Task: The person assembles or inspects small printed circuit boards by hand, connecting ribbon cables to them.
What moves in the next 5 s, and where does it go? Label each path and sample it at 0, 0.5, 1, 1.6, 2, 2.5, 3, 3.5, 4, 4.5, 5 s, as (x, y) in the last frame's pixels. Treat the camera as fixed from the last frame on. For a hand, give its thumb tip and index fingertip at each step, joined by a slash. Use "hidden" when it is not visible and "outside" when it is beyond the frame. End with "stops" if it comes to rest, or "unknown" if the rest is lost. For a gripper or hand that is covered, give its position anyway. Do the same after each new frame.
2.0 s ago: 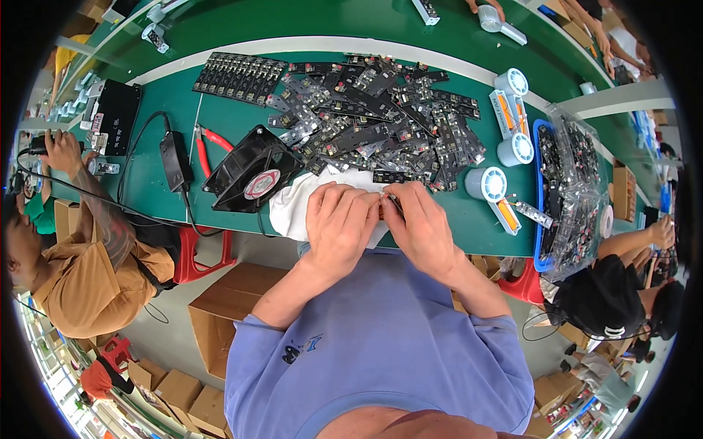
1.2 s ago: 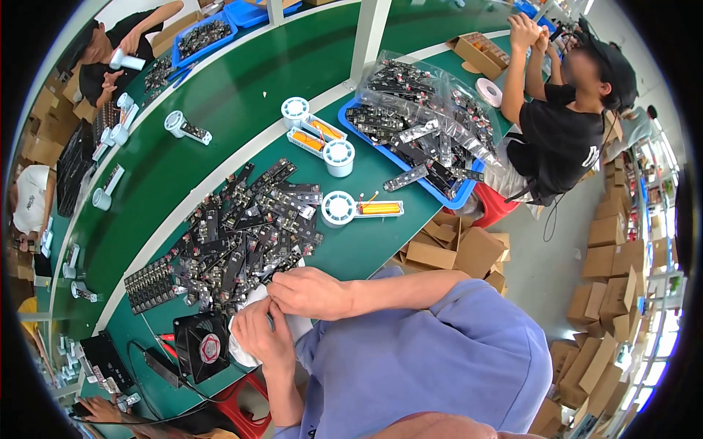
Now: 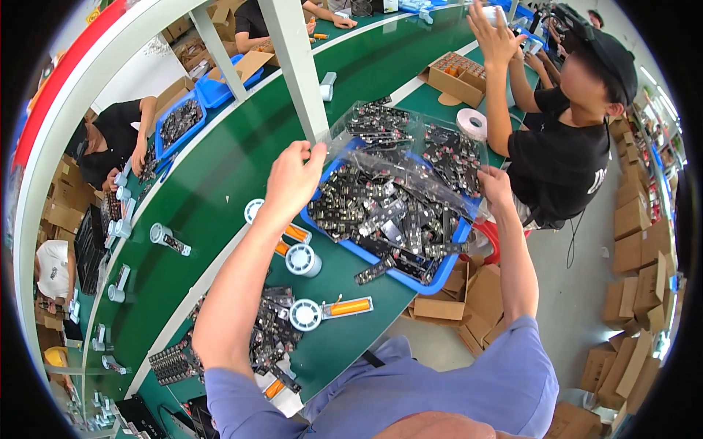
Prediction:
clear plastic tray: (409, 156) (418, 147) (415, 160) (319, 300) (237, 363) (187, 368) (151, 359) (97, 347) (105, 345) (113, 349) (179, 366)
batch of black circuit boards: (415, 140) (420, 135) (422, 150) (360, 231) (271, 229) (240, 318) (240, 318) (240, 318) (247, 318) (242, 322) (242, 322)
left hand: (323, 146)/(307, 147) (325, 148)/(324, 139) (294, 181)/(292, 165) (248, 368)/(250, 350) (240, 408)/(257, 417) (241, 406)/(263, 398) outside outside outside outside outside
right hand: (477, 171)/(473, 170) (495, 168)/(497, 154) (522, 157)/(522, 135) (492, 161)/(476, 108) (178, 106)/(198, 102) (28, 157)/(75, 133) (149, 149)/(175, 134) (212, 261)/(206, 245) (230, 329)/(215, 307) (237, 232)/(227, 224) (257, 372)/(234, 288)

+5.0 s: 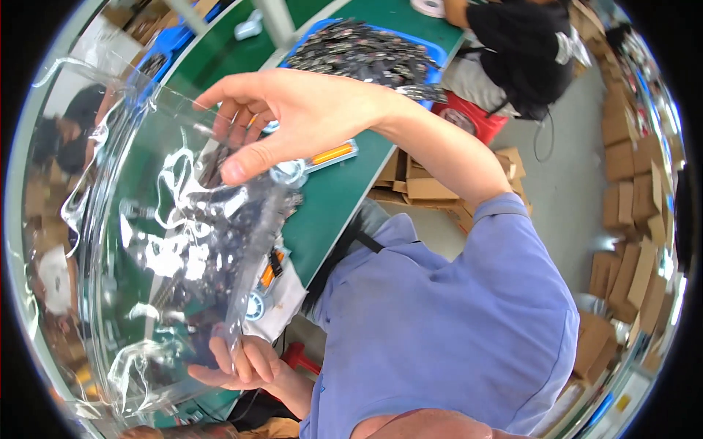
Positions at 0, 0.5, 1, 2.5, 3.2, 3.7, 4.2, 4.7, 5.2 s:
clear plastic tray: (154, 241) (429, 120) (614, 139) hidden hidden hidden hidden hidden hidden
light blue fan housing with orange battery: (261, 290) (261, 290) (261, 290) (261, 290) (261, 290) (261, 290) (261, 290) (264, 289) (274, 279)
black circuit board: (275, 263) (275, 263) (275, 263) (275, 263) (275, 263) (275, 263) (275, 263) (275, 263) (258, 235)
black circuit board: hidden hidden hidden hidden (163, 242) (163, 242) (149, 250) (236, 218) (233, 203)
left hand: (187, 368)/(230, 371) (313, 244)/(322, 203) (376, 255)/(378, 244) (399, 256)/(400, 247) (353, 308)/(347, 303) (301, 314)/(285, 312) (297, 309)/(279, 308) (274, 314)/(258, 308) (287, 284)/(275, 276)
right hand: (226, 179)/(206, 121) (541, 118)/(533, 116) (604, 193)/(599, 180) (498, 172)/(494, 168) (294, 175)/(288, 169) (176, 212)/(175, 209) (155, 238)/(153, 235) (257, 207)/(240, 220) (263, 248)/(254, 235)

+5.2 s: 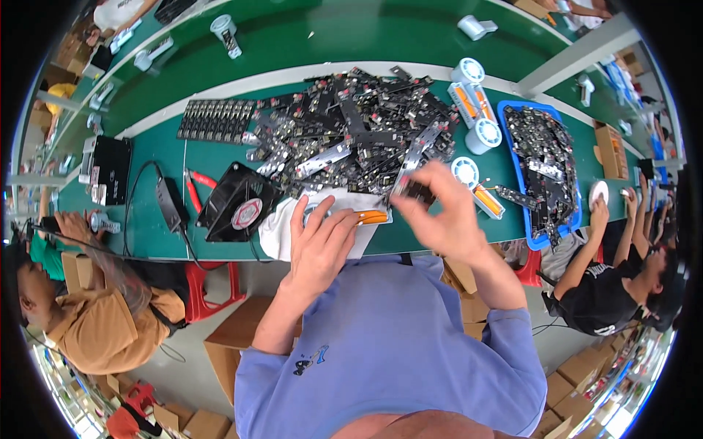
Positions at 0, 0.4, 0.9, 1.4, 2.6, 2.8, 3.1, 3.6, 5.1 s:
black circuit board: (415, 192) (406, 105) hidden hidden hidden hidden hidden hidden hidden
black circuit board: (401, 74) (401, 74) (410, 63) (405, 95) (378, 220) (376, 224) (370, 222) (378, 213) (378, 217)
left hand: (349, 230)/(355, 217) (345, 226)/(347, 219) (347, 228)/(350, 221) (340, 224)/(339, 215) (352, 221)/(351, 216) (353, 223)/(352, 216) (351, 224)/(352, 215) (365, 220)/(362, 214) (352, 224)/(350, 216)
right hand: (397, 200)/(406, 184) (403, 119)/(413, 99) (406, 63)/(417, 67) (400, 106)/(394, 109) (367, 220)/(365, 204) (369, 223)/(364, 207) (367, 222)/(359, 206) (375, 213)/(375, 202) (371, 217)/(365, 202)

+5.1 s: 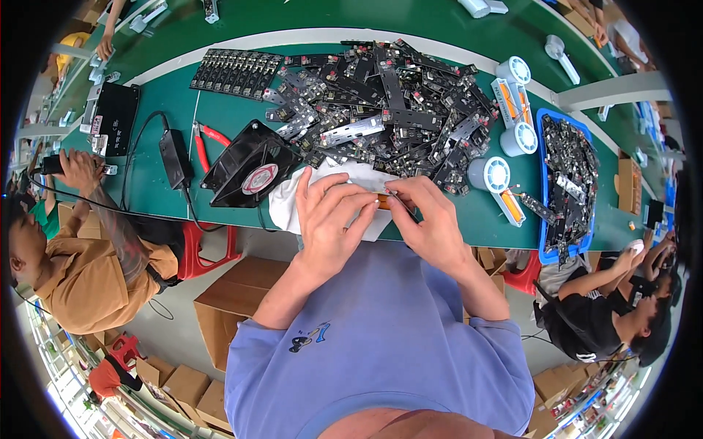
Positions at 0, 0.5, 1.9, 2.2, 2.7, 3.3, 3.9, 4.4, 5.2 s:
black circuit board: (404, 206) (404, 209) (400, 214) (400, 213) (399, 213) (395, 215) (389, 206) hidden hidden

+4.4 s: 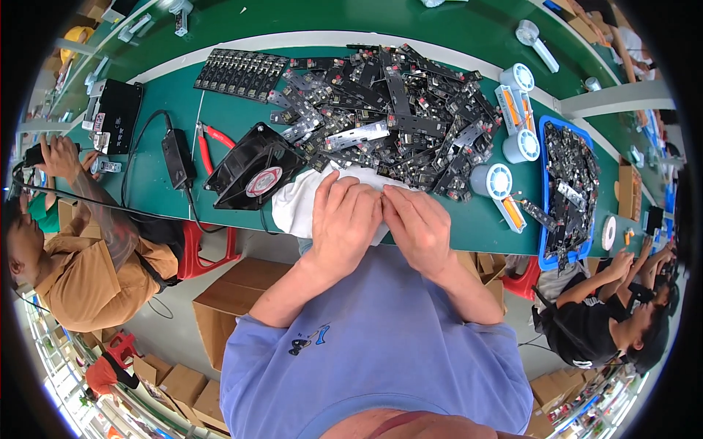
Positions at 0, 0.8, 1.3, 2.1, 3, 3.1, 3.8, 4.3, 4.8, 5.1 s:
light blue fan housing with orange battery: hidden hidden hidden (367, 206) (366, 203) (364, 203) (374, 201) outside outside outside
black circuit board: hidden hidden hidden (410, 223) (407, 217) (405, 218) (354, 54) outside outside outside
light blue fan housing with orange battery: (535, 43) (535, 43) (535, 43) (535, 43) (535, 43) (535, 43) (535, 43) (535, 43) (535, 43) (510, 13)
left hand: (374, 203)/(378, 196) (374, 201)/(375, 194) (374, 207)/(378, 195) (360, 215)/(367, 206) (346, 220)/(356, 206) (351, 221)/(359, 211) (361, 219)/(370, 207) (371, 236)/(373, 224) (370, 234)/(372, 222) (368, 230)/(373, 218)
right hand: (388, 204)/(386, 186) (387, 200)/(384, 184) (384, 208)/(389, 191) (391, 224)/(392, 204) (398, 219)/(398, 202) (394, 220)/(395, 203) (384, 224)/(376, 204) outside outside (504, 46)/(510, 36)

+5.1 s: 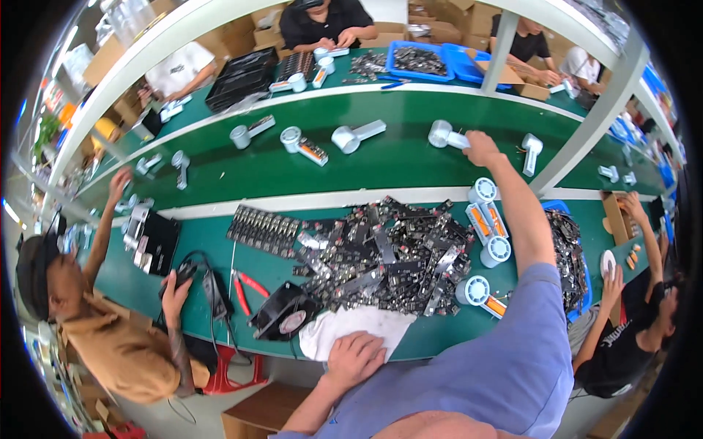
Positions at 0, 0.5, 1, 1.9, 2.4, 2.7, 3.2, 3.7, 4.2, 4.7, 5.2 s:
light blue fan housing with orange battery: (451, 137) (379, 351) (374, 342) (377, 340) (374, 339) (375, 338) (370, 348) (377, 337) (377, 337) (381, 334) hidden
black circuit board: hidden hidden (372, 228) (393, 311) (387, 331) (403, 325) (392, 340) (400, 338) (402, 338) (399, 343) hidden
left hand: (379, 350)/(381, 341) (375, 364)/(363, 327) (368, 357)/(368, 343) (373, 341)/(372, 337) (371, 339)/(370, 337) (372, 340)/(371, 335) (370, 344)/(371, 338) (376, 339)/(374, 334) stops
right hand: (464, 153)/(467, 140) (415, 350)/(409, 335) (374, 240)/(383, 225) (399, 314)/(387, 313) (393, 337)/(382, 325) (391, 333)/(386, 324) (380, 341)/(380, 330) (388, 338)/(387, 326) (388, 339)/(386, 327) (388, 341)/(384, 327) (383, 340)/(381, 330)

